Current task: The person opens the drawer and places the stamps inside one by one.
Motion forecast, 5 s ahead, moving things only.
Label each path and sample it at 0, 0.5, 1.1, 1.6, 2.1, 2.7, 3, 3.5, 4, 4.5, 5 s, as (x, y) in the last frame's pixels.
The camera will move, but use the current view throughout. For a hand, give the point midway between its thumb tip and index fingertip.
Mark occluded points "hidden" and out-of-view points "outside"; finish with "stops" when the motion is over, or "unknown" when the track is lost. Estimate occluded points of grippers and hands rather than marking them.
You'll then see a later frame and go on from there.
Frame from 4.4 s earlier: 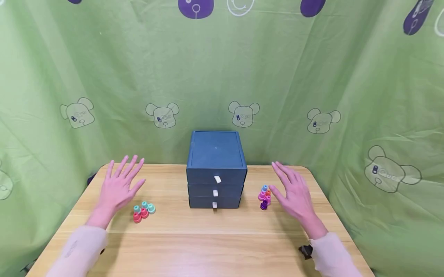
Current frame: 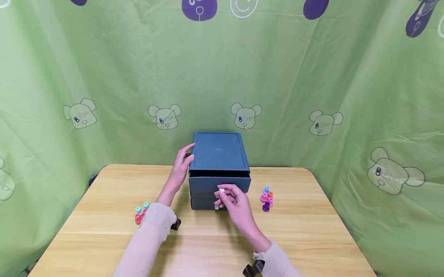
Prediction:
blue top drawer with white pull tab: (220, 184) (220, 189) (220, 198) (220, 204) (221, 209) (221, 214) (222, 216) (222, 219) stops
right hand: (230, 188) (230, 194) (230, 203) (230, 209) (230, 215) (230, 220) (231, 221) (231, 224) stops

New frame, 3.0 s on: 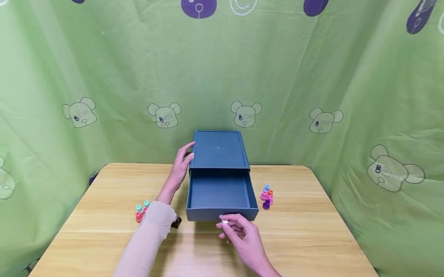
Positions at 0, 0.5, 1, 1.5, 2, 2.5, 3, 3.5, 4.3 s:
right hand: (232, 219) (232, 222) (231, 224) (232, 225) (231, 225) (232, 226) (248, 218) (282, 187) (285, 191)

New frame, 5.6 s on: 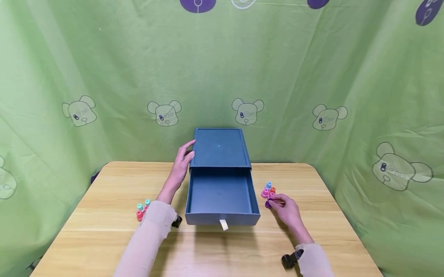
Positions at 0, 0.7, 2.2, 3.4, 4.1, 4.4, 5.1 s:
purple stamp: (268, 204) (267, 203) (262, 184) (249, 175) (235, 173) (227, 172) (215, 174)
right hand: (280, 199) (281, 197) (278, 181) (266, 171) (250, 169) (243, 168) (230, 169)

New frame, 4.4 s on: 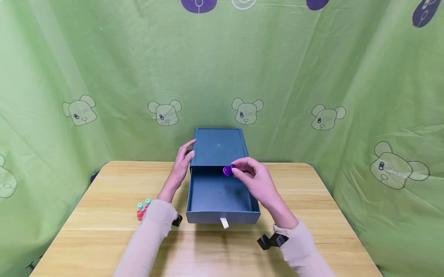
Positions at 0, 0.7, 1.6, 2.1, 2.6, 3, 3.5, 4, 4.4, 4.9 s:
purple stamp: (228, 170) (216, 172) (209, 177) (206, 180) (205, 183) (205, 187) (205, 189) stops
right hand: (243, 166) (230, 168) (224, 174) (221, 177) (219, 179) (219, 182) (218, 184) (219, 180) (230, 171) (255, 166)

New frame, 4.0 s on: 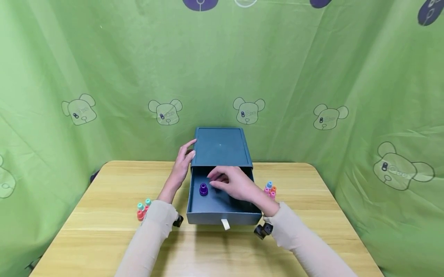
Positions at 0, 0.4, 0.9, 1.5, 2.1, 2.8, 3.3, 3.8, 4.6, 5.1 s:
orange stamp: (274, 189) (274, 189) (274, 189) (274, 189) (274, 189) (274, 189) (274, 189) (275, 189) (279, 186) (279, 182)
right hand: (220, 180) (231, 171) (257, 166) (277, 170) (288, 180) (283, 186) (283, 187) (285, 187) (290, 181) (291, 176)

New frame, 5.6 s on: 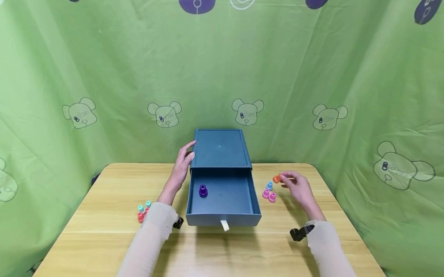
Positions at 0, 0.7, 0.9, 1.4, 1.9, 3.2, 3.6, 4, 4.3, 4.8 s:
orange stamp: (277, 179) (274, 173) (273, 171) (267, 167) (261, 165) (238, 167) (230, 169) (223, 171) (221, 173) (216, 176)
right hand: (291, 174) (288, 169) (286, 167) (281, 164) (275, 162) (253, 164) (244, 165) (238, 168) (234, 171) (230, 174)

